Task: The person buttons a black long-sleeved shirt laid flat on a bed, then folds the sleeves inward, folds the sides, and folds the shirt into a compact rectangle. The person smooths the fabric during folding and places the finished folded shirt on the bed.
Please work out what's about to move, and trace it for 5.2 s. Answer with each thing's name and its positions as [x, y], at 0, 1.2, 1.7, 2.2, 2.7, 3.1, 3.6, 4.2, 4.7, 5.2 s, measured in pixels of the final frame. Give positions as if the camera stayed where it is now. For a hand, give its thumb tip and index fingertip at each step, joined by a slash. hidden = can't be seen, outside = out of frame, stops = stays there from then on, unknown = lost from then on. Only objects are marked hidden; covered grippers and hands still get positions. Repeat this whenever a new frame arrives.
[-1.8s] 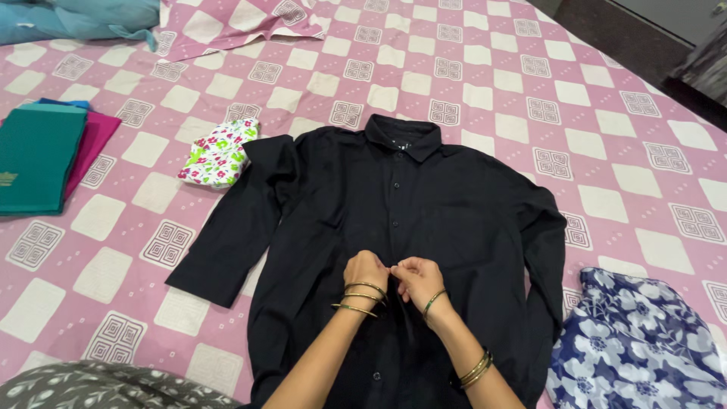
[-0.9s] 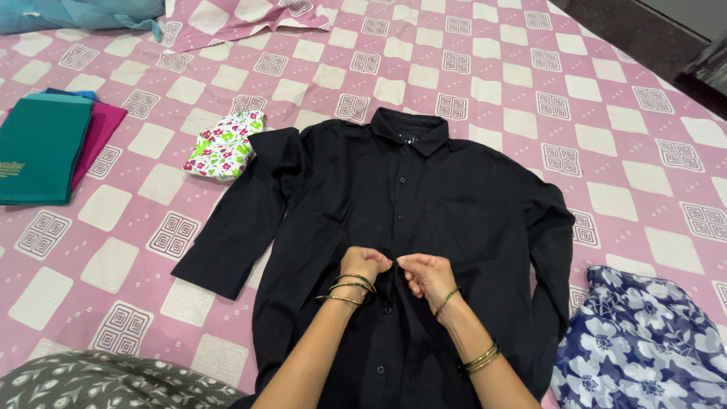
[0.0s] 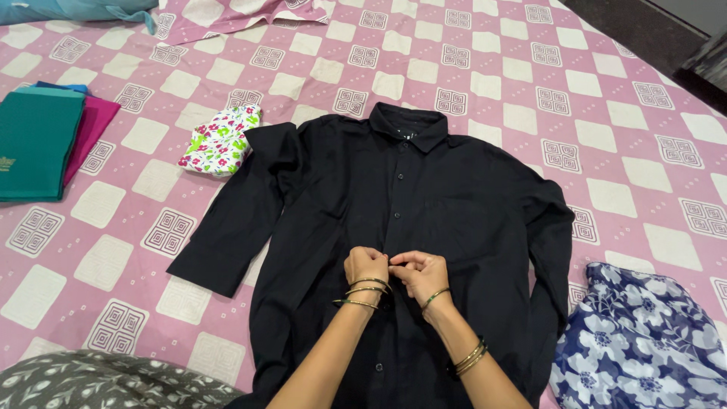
black long-sleeved shirt: [392, 259] [390, 260] [410, 156] [409, 173] stops
left hand: [384, 254]/[381, 258] [334, 154]/[301, 114] [366, 67]/[349, 13] [388, 239]/[397, 212] [397, 199]/[393, 200] [392, 202]/[387, 202] [394, 203]/[388, 205] stops
right hand: [390, 267]/[391, 263] [480, 188]/[527, 161] [507, 93]/[549, 59] [396, 234]/[404, 204] [410, 195]/[414, 195] [402, 204]/[405, 205] [402, 205]/[402, 208] [404, 205]/[403, 208] stops

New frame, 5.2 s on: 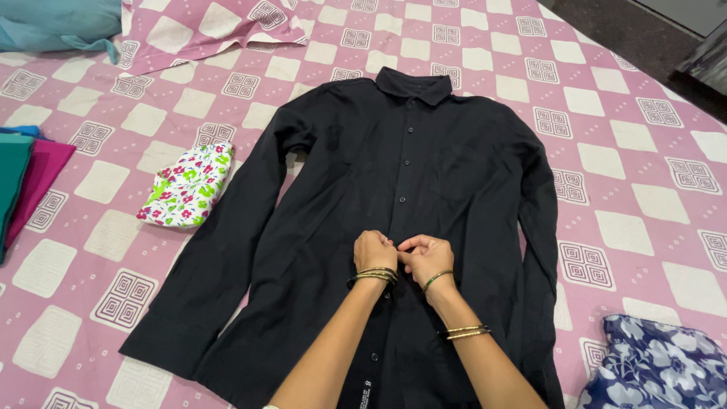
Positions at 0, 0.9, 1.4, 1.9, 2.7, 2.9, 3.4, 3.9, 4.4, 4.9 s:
left hand: [388, 240]/[387, 244] [397, 281]/[388, 247] [377, 303]/[378, 290] [380, 288]/[373, 289] [383, 290]/[377, 291] [381, 290]/[380, 292] [386, 291]/[380, 294] [382, 294]/[382, 295] [388, 292]/[380, 298] [381, 291]/[378, 292]
right hand: [397, 255]/[401, 252] [396, 262]/[400, 251] [397, 293]/[404, 291] [387, 292]/[388, 300] [395, 294]/[392, 298] [392, 292]/[390, 296] [396, 290]/[393, 297] [395, 299]/[392, 298] [393, 301]/[393, 299] [392, 304]/[390, 300]

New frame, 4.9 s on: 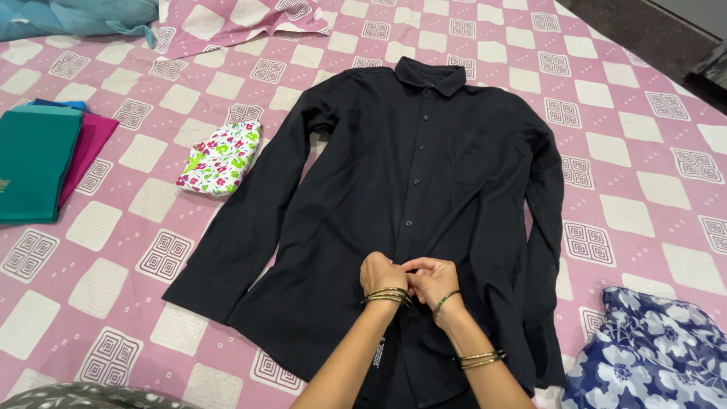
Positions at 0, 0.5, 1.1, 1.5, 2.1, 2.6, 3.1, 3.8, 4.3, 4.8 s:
black long-sleeved shirt: [413, 198] [412, 197] [412, 197] [411, 198] [413, 213] stops
left hand: [392, 263]/[389, 264] [390, 263]/[387, 262] [396, 272]/[377, 255] [382, 369]/[386, 320] [364, 367]/[371, 353] [361, 335]/[372, 327] [384, 323]/[382, 321] [385, 316]/[381, 321] [384, 318]/[382, 320] [377, 319]/[380, 320]
right hand: [402, 273]/[401, 270] [402, 273]/[408, 268] [407, 266]/[409, 269] [394, 335]/[407, 288] [413, 364]/[421, 341] [385, 352]/[396, 320] [398, 318]/[400, 326] [395, 323]/[398, 327] [393, 326]/[391, 326] [390, 327]/[391, 328]

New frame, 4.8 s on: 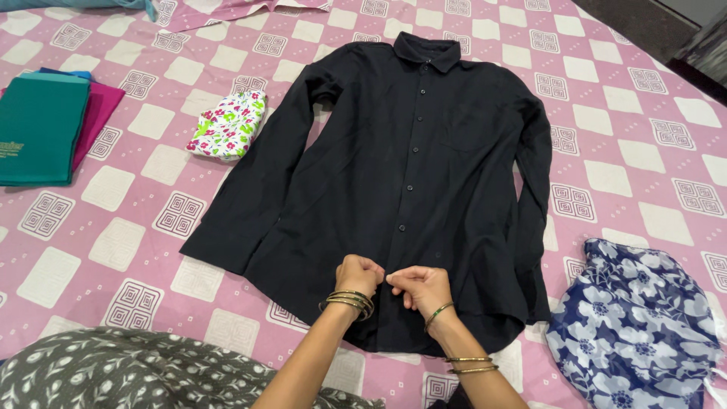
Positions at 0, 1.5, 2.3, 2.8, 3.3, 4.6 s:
left hand: [377, 271]/[380, 273] [389, 269]/[374, 268] [477, 276]/[483, 266] [487, 313]/[508, 296] [411, 319]/[405, 281] [230, 252]/[258, 225]
right hand: [391, 277]/[391, 279] [408, 270]/[411, 267] [515, 297]/[539, 254] [565, 331]/[557, 308] [543, 329]/[537, 314] [622, 296]/[600, 270]

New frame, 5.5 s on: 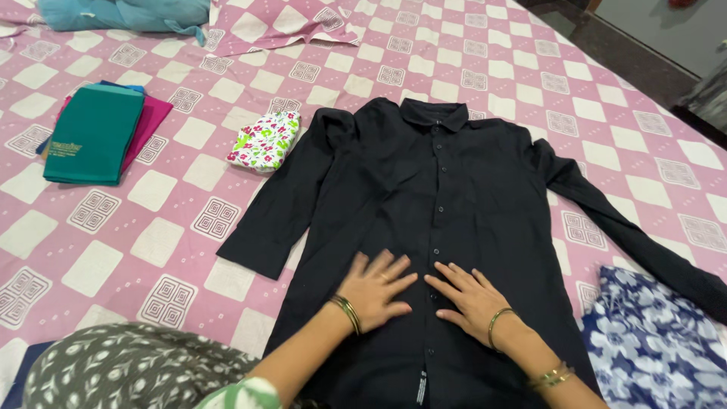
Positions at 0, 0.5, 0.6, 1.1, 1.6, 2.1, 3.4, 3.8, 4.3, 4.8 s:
black long-sleeved shirt: [437, 256] [435, 256] [434, 253] [433, 241] [424, 239] [427, 238] [427, 247] stops
left hand: [412, 309]/[416, 273] [396, 267]/[399, 234] [379, 206]/[375, 176] [339, 252]/[362, 187] [340, 223]/[352, 185] [336, 198]/[351, 180] [355, 229]/[344, 201] [377, 252]/[376, 220] [490, 254]/[477, 221] [506, 279]/[508, 242]
right hand: [442, 311]/[434, 270] [459, 286]/[468, 250] [460, 282]/[466, 252] [395, 212]/[386, 207] [339, 291]/[329, 286] [346, 256]/[345, 230] [528, 262]/[561, 242] [489, 259]/[506, 232] [521, 264]/[504, 257] [560, 279]/[561, 276]

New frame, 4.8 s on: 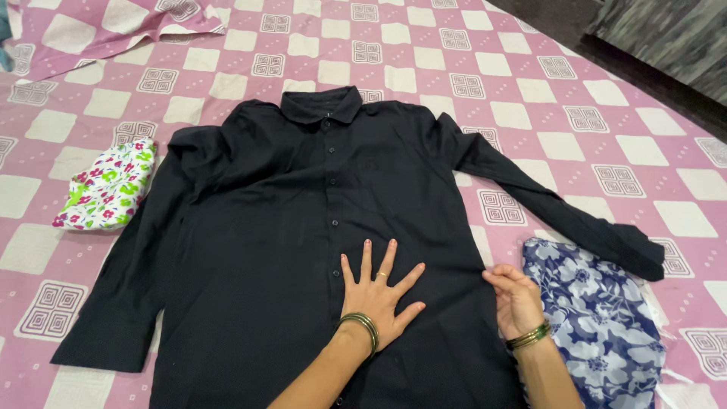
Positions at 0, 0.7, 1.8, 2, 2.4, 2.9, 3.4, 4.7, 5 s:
black long-sleeved shirt: [336, 274] [310, 261] [299, 268] [296, 265] [321, 270] [321, 271] [342, 274] [337, 299] [355, 352]
left hand: [421, 302]/[418, 257] [322, 262]/[326, 257] [302, 261]/[315, 272] [302, 258]/[317, 266] [448, 308]/[445, 283] [372, 267]/[377, 231] [360, 359]/[378, 263] [212, 209]/[211, 221] [198, 333]/[179, 345]
right hand: [486, 275]/[488, 267] [393, 324]/[395, 296] [509, 291]/[519, 288] [409, 293]/[414, 266] [471, 253]/[481, 229] [441, 180]/[418, 185] [552, 192]/[593, 190] [450, 252]/[465, 221] [510, 347]/[510, 315]

